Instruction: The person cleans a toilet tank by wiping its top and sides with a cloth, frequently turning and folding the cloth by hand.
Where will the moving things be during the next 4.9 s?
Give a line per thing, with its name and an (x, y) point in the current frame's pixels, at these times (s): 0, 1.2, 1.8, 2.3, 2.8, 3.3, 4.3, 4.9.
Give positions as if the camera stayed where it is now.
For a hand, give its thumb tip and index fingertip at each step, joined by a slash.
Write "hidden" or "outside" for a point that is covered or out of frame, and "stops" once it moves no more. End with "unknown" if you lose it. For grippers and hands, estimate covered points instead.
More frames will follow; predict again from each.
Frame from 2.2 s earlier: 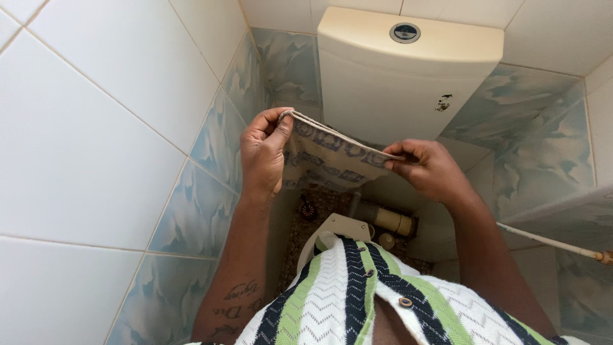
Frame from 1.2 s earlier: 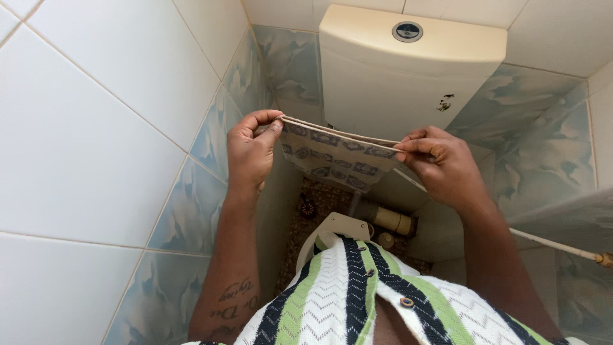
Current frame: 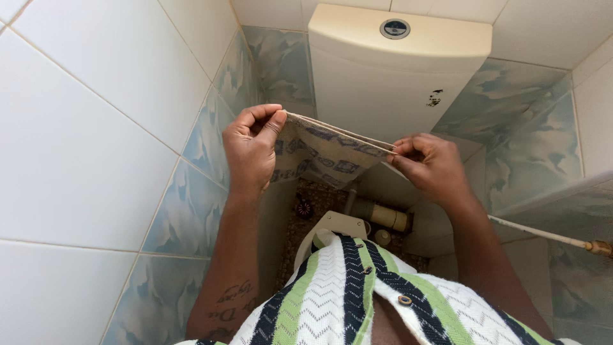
beige cloth with blue pattern: (329, 151) (342, 161) (355, 160) (343, 172) (354, 169) (367, 157) (360, 197) (353, 153)
left hand: (283, 113)/(281, 108) (302, 125)/(302, 126) (359, 154)/(353, 143) (336, 144)/(337, 137) (322, 144)/(325, 133) (350, 145)/(348, 123) (345, 179)/(350, 190) (341, 145)/(348, 136)
right hand: (392, 159)/(394, 157) (390, 143)/(395, 132) (365, 158)/(370, 136) (374, 173)/(376, 149) (371, 163)/(379, 158) (385, 138)/(385, 115) (366, 154)/(351, 170) (386, 138)/(378, 123)

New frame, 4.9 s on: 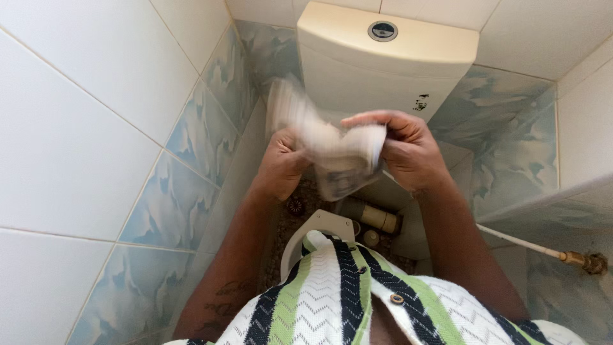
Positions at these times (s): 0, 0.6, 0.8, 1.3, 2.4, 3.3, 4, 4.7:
beige cloth with blue pattern: (333, 149) (332, 156) (333, 163) (314, 158) (320, 165) (334, 169) (338, 173) (451, 31)
left hand: (321, 140)/(329, 132) (303, 148)/(320, 143) (298, 155)/(316, 149) (286, 136)/(294, 123) (310, 171)/(312, 152) (323, 173)/(317, 164) (325, 173)/(334, 165) (329, 183)/(333, 186)
right hand: (366, 135)/(358, 120) (359, 144)/(349, 133) (358, 131)/(346, 125) (336, 151)/(333, 134) (344, 170)/(350, 143) (358, 148)/(335, 152) (365, 161)/(342, 164) (428, 46)/(448, 26)

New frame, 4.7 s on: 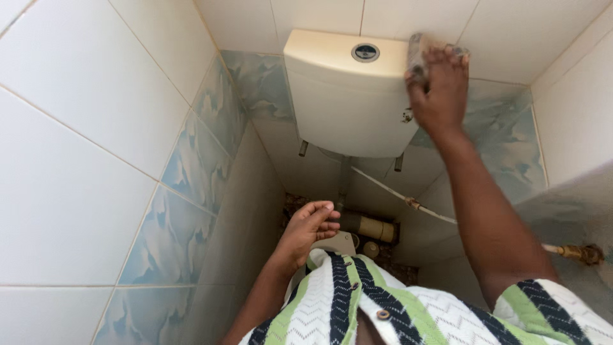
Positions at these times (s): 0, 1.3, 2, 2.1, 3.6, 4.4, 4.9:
beige cloth with blue pattern: (433, 56) (337, 45) (360, 65) (389, 68) (476, 88) (410, 66) (428, 52)
left hand: (327, 207)/(332, 208) (316, 212)/(319, 214) (313, 217)/(316, 219) (313, 217)/(316, 219) (311, 222)/(314, 224) (314, 226)/(315, 227) (320, 217)/(321, 219)
right hand: (413, 70)/(430, 50) (309, 58)/(325, 39) (346, 95)/(344, 74) (370, 90)/(372, 65) (479, 82)/(490, 74) (381, 69)/(402, 55) (411, 58)/(426, 48)

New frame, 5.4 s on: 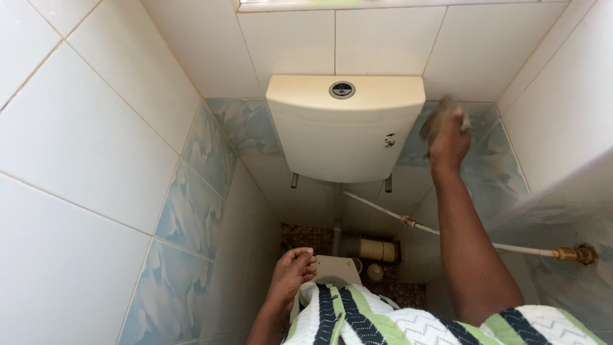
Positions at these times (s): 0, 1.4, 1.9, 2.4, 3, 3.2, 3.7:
beige cloth with blue pattern: (441, 119) (415, 117) (318, 126) (318, 123) (326, 170) (329, 212) (335, 202)
left hand: (310, 249)/(311, 253) (309, 249)/(311, 251) (298, 254)/(300, 255) (292, 256)/(295, 257) (264, 272)/(268, 274) (265, 271)/(269, 273) (308, 202)/(315, 196)
right hand: (455, 111)/(447, 117) (403, 121)/(418, 114) (303, 152)/(303, 125) (304, 143)/(302, 121) (321, 195)/(313, 180) (329, 194)/(328, 196) (356, 179)/(337, 181)

